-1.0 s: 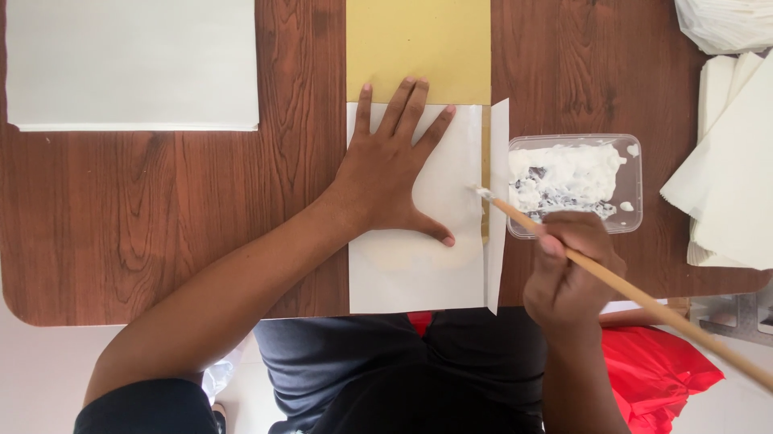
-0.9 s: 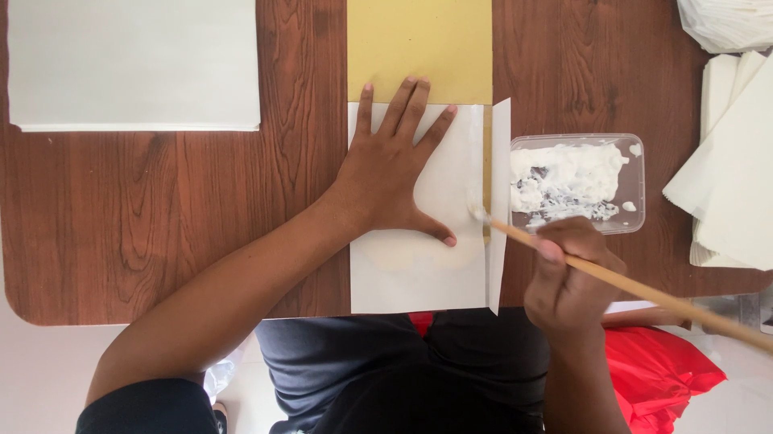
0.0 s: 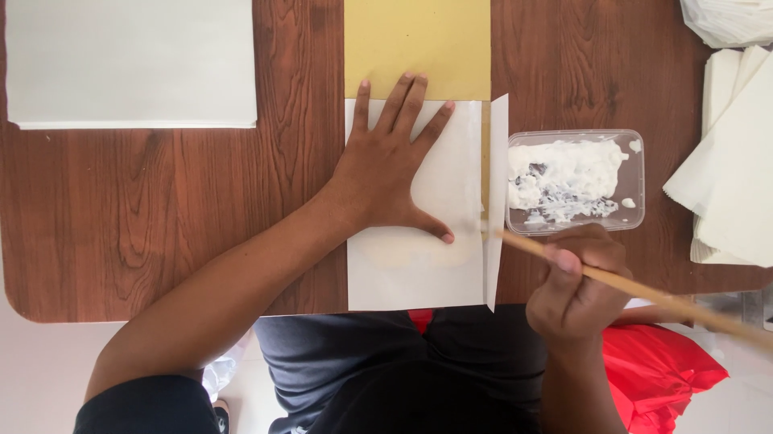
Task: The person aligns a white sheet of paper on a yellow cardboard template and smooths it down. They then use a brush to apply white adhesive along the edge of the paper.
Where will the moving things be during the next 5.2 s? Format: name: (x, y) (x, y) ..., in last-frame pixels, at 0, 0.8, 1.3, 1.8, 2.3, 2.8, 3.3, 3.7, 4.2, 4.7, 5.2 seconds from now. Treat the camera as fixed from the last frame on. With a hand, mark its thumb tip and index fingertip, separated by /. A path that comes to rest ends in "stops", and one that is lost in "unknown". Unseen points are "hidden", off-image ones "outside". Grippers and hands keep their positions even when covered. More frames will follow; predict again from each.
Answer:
long wooden-handled glue brush: (592, 272) (663, 243) (652, 232) (680, 227) (666, 215) (674, 253) (576, 337) (579, 336) (580, 327) (585, 333) (596, 321)
left hand: (452, 246)/(449, 100) (451, 247)/(450, 101) (451, 246)/(449, 101) (450, 246)/(449, 102) (451, 246)/(448, 101) (450, 247)/(449, 104) (453, 253)/(469, 132) (450, 262)/(469, 130) stops
right hand: (559, 246)/(542, 264) (691, 245)/(670, 237) (680, 229)/(656, 226) (720, 221)/(676, 226) (696, 202)/(654, 216) (728, 252)/(689, 257) (561, 320)/(554, 308) (560, 316)/(556, 304) (555, 307)/(550, 295) (569, 314)/(557, 306) (591, 309)/(567, 305)

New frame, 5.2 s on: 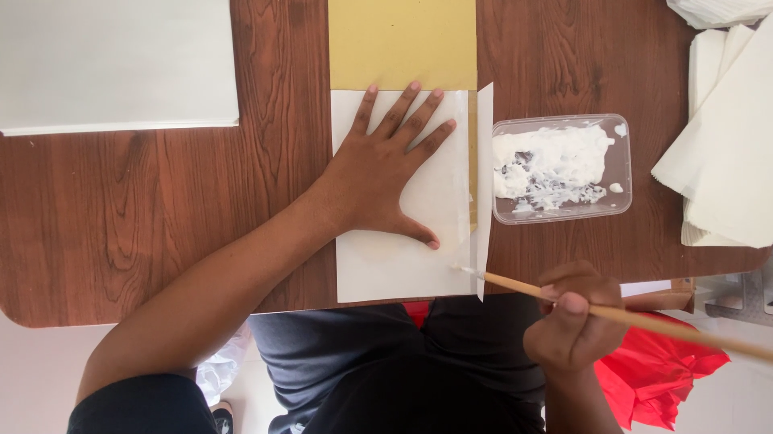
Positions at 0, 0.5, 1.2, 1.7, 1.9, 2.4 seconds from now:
long wooden-handled glue brush: (582, 306) (563, 235) (596, 342) (561, 342) (574, 343) (566, 321)
left hand: (438, 252)/(454, 120) (437, 253)/(454, 119) (438, 271)/(453, 120) stops
right hand: (576, 294)/(553, 292) (529, 232)/(520, 245) (639, 363)/(613, 340) (535, 320)/(528, 309) (552, 326)/(545, 316) (530, 299)/(522, 297)

